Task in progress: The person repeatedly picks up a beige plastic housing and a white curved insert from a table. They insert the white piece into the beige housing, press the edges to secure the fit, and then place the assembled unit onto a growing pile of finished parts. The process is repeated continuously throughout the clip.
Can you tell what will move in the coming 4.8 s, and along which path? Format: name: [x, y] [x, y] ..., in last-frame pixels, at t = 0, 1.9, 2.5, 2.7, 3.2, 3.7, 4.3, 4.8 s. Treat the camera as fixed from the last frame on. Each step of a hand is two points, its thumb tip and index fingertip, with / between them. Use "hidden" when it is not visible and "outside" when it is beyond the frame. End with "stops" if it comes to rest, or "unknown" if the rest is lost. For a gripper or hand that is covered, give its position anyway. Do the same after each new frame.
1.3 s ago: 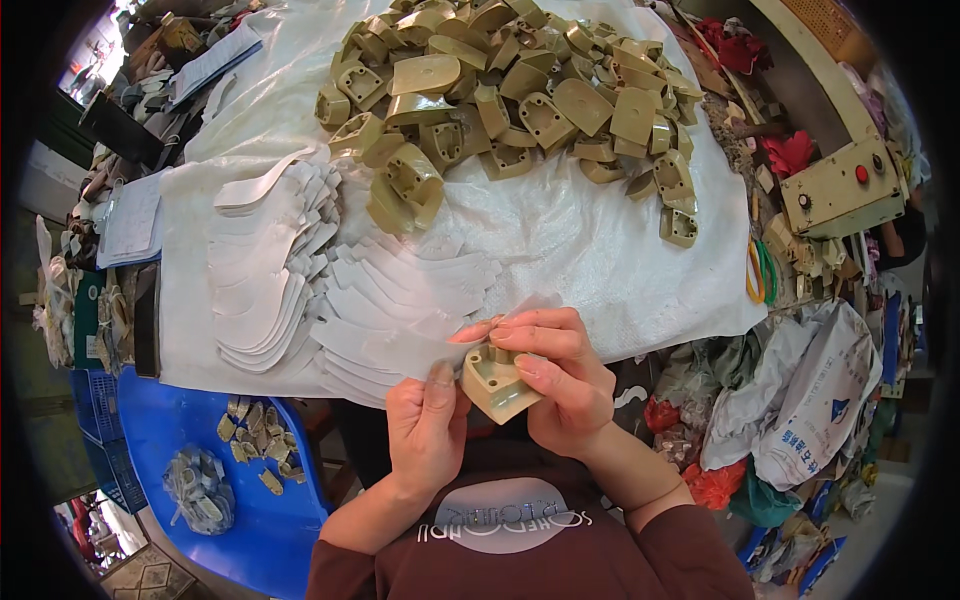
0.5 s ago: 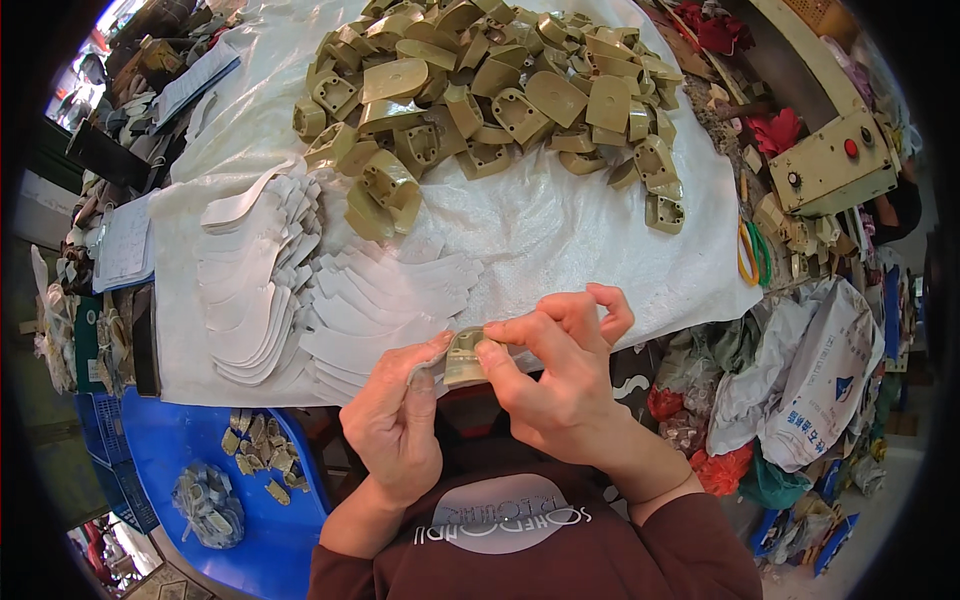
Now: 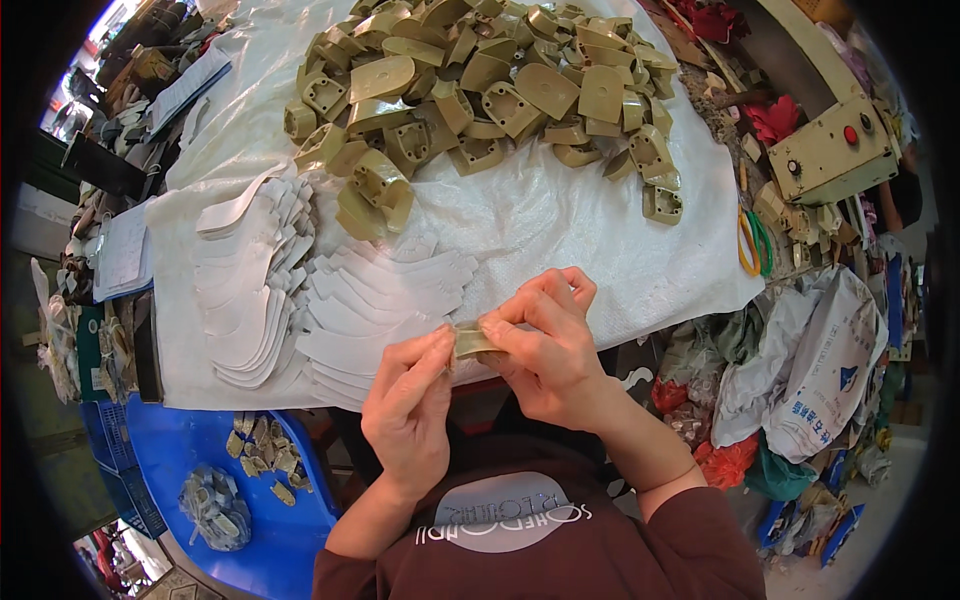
beige plastic heel-shaped housing: [473, 340] [492, 391] [478, 367] [485, 365] [495, 372] [498, 385] [497, 402] [485, 366]
white curved strip: [453, 333] [507, 381] [498, 356] [491, 355] [516, 375] [478, 366] [475, 380] [472, 347]
left hand: [454, 372]/[452, 347] [492, 407]/[477, 408] [486, 381]/[474, 370] [487, 377]/[475, 362] [500, 387]/[480, 384] [486, 390]/[486, 313] [460, 392]/[462, 315] [482, 388]/[458, 306]
right hand: [496, 355]/[483, 335] [518, 386]/[496, 333] [520, 362]/[496, 322] [498, 366]/[506, 348] [526, 397]/[514, 346] [507, 419]/[494, 345] [487, 379]/[471, 360] [515, 371]/[481, 325]

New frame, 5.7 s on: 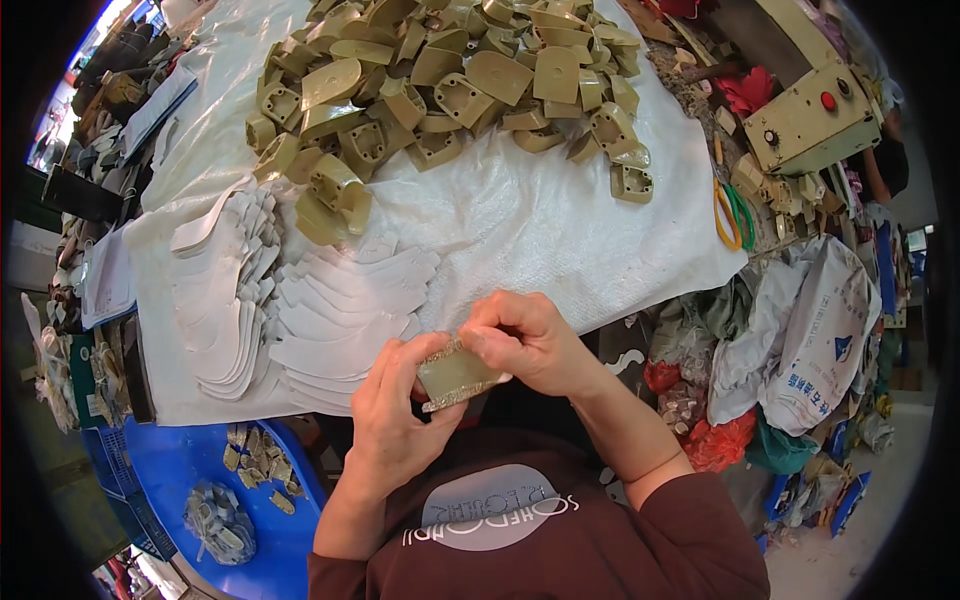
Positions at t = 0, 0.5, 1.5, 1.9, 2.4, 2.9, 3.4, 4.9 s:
beige plastic heel-shaped housing: [458, 374] [469, 363] [236, 462] hidden hidden hidden hidden hidden
white curved strip: [454, 394] [462, 329] [227, 453] hidden hidden hidden hidden hidden
beige plastic heel-shaped housing: [631, 183] [631, 183] [631, 183] [631, 183] [631, 183] [636, 181] [662, 215] [451, 382]
white curved strip: hidden hidden [339, 342] [344, 325] [429, 232] [378, 336] [391, 350] [395, 354]
beige plastic heel-shaped housing: hidden hidden hidden hidden hidden hidden [655, 177] [513, 226]
left hand: [459, 388]/[440, 341] [484, 362]/[446, 359] [253, 460]/[225, 464] [295, 419]/[282, 408] [352, 393]/[339, 346] [343, 339]/[379, 296] [374, 343]/[398, 305] [398, 375]/[433, 324]
right hand: [468, 338]/[466, 341] [484, 322]/[463, 325] [398, 351]/[373, 343] [393, 330]/[390, 329] [468, 274]/[470, 269] [603, 190]/[633, 178] [659, 211]/[666, 192] [465, 362]/[471, 365]

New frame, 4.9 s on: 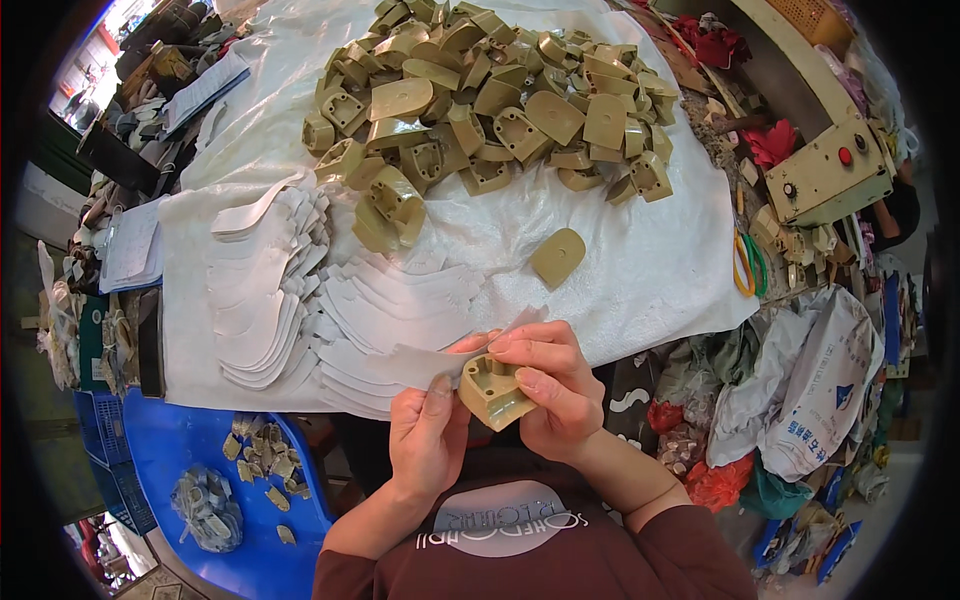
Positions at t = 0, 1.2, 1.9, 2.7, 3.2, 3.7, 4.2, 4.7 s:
beige plastic heel-shaped housing: [495, 390] [487, 360] [476, 385] [493, 383] [502, 403] [495, 383] [511, 382] [525, 367]
white curved strip: [442, 360] [465, 361] [458, 382] [505, 366] [519, 396] [511, 382] [509, 381] [495, 367]
left hand: [442, 380]/[476, 338] [472, 382]/[466, 353] [485, 399]/[474, 397] [485, 410]/[490, 406] [500, 409]/[488, 414] [495, 391]/[480, 388] [516, 395]/[498, 385] [495, 425]/[487, 337]
right hand: [504, 375]/[519, 375] [513, 373]/[497, 354] [490, 409]/[486, 384] [540, 370]/[503, 363] [522, 405]/[492, 348] [516, 382]/[510, 354] [505, 394]/[516, 373] [516, 411]/[525, 326]

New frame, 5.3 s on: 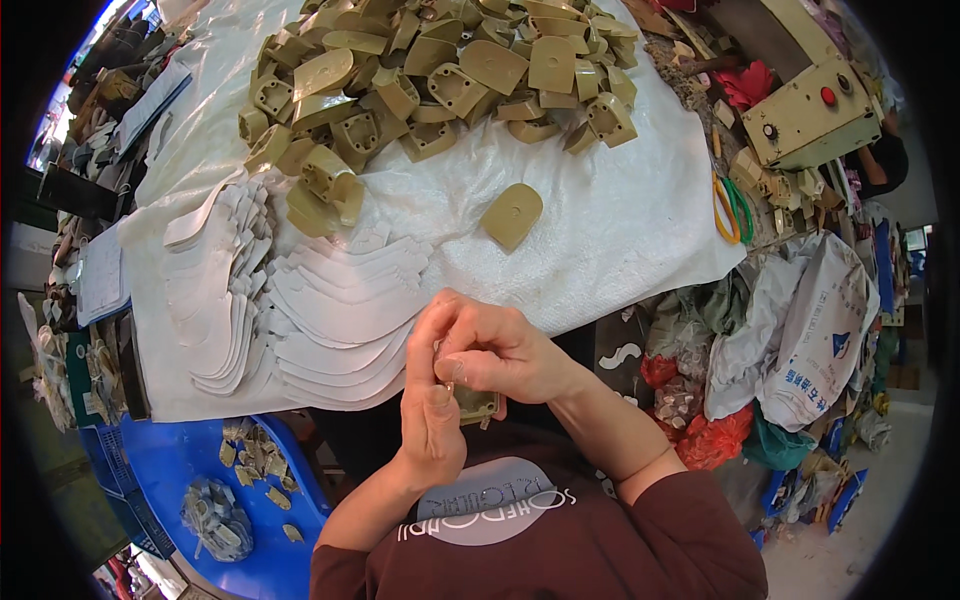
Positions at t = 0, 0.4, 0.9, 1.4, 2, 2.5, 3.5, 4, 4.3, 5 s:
beige plastic heel-shaped housing: [473, 399] [434, 367] [451, 342] [450, 372] [461, 358] [367, 392] hidden hidden hidden hidden
white curved strip: [447, 384] [428, 345] [448, 336] [448, 393] [457, 320] [367, 377] hidden hidden hidden hidden
beige plastic heel-shaped housing: [511, 216] [511, 216] [511, 216] [511, 216] [511, 216] [511, 216] [511, 216] [511, 216] [523, 228] [445, 372]
white curved strip: hidden hidden hidden hidden hidden [349, 305] [344, 291] [366, 334] [363, 319] [385, 337]
left hand: [430, 389]/[441, 298] [409, 358]/[406, 304] [490, 377]/[411, 285] [447, 391]/[435, 334] [470, 355]/[440, 352] [385, 395]/[338, 384] [354, 366]/[344, 319] [382, 358]/[369, 303] [360, 322]/[385, 280] [382, 355]/[421, 315]
right hand: [449, 367]/[443, 374] [464, 371]/[423, 325] [453, 371]/[460, 304] [464, 335]/[453, 335] [476, 316]/[453, 312] [419, 351]/[400, 313] [409, 306]/[405, 293] [448, 339]/[427, 321] [524, 242]/[503, 204] [455, 360]/[457, 348]

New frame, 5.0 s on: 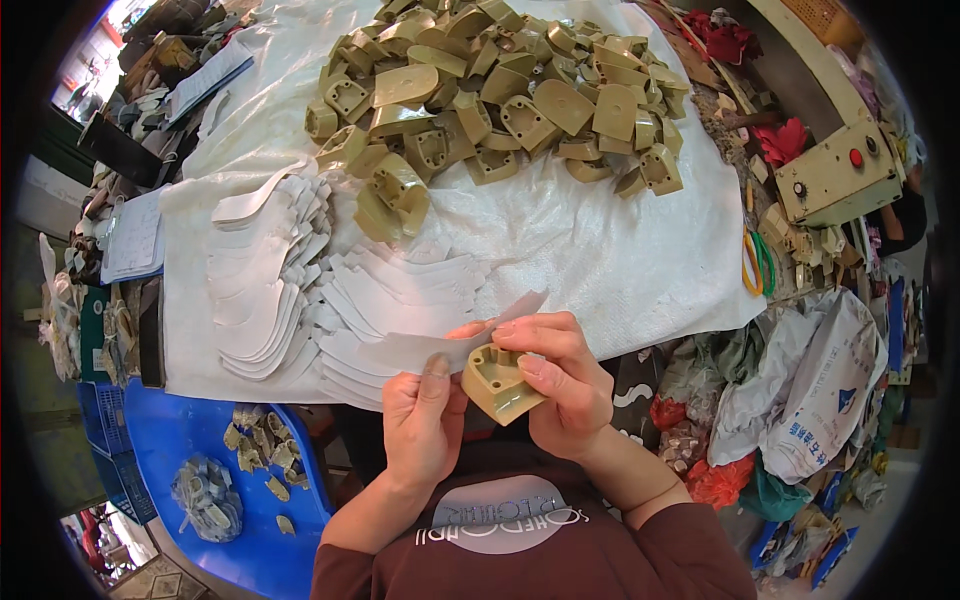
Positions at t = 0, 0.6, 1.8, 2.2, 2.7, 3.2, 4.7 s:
beige plastic heel-shaped housing: [499, 384] [490, 371] [481, 383] [473, 392] [494, 380] [503, 390] [502, 394]
white curved strip: [450, 345] [448, 354] [519, 369] [506, 346] [511, 362] [521, 387] [483, 381]
left hand: [434, 363]/[472, 330] [432, 365]/[459, 331] [488, 393]/[474, 387] [480, 407]/[464, 411] [492, 401]/[494, 402] [497, 406]/[493, 412] [484, 397]/[493, 323]
right hand: [503, 375]/[516, 363] [497, 363]/[505, 352] [493, 401]/[489, 381] [543, 358]/[518, 347] [538, 382]/[507, 366] [511, 400]/[494, 347] [503, 434]/[512, 338]

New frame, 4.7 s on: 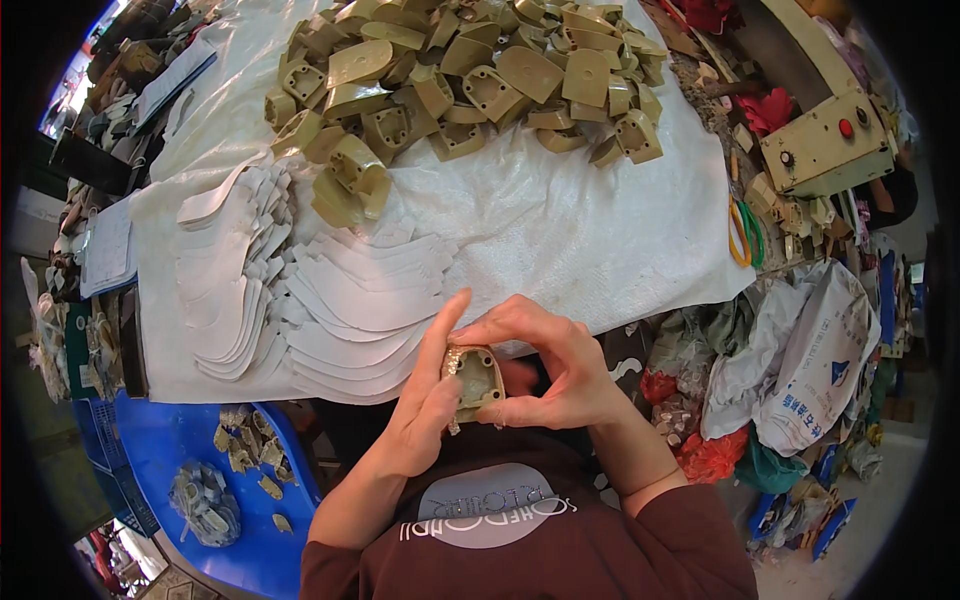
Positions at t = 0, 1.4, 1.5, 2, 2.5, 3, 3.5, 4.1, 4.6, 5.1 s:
beige plastic heel-shaped housing: [475, 381] [443, 358] [448, 348] [474, 366] [473, 357] [438, 363] hidden hidden hidden hidden
white curved strip: [451, 369] [425, 342] [443, 342] [470, 387] [471, 321] [440, 329] hidden hidden hidden hidden
white curved strip: hidden hidden hidden hidden hidden [373, 289] [365, 296] [469, 244] [384, 323] [393, 331]
beige plastic heel-shaped housing: [638, 135] [638, 135] [638, 135] [638, 135] [638, 135] [638, 135] [638, 135] [638, 135] [638, 135] [629, 157]
left hand: [455, 386]/[466, 305] [446, 376]/[394, 282] [485, 390]/[406, 290] [467, 383]/[460, 327] [493, 361]/[453, 346] [449, 368]/[406, 353] [235, 442]/[204, 446] [384, 352]/[374, 303] [351, 317]/[402, 285] [362, 326]/[416, 310]
right hand: [482, 422]/[483, 321] [453, 375]/[465, 307] [455, 375]/[463, 322] [487, 333]/[477, 335] [493, 318]/[471, 313] [457, 354]/[441, 314] [414, 317]/[404, 313] [483, 275]/[484, 267] [655, 177]/[636, 149] [647, 177]/[635, 150]

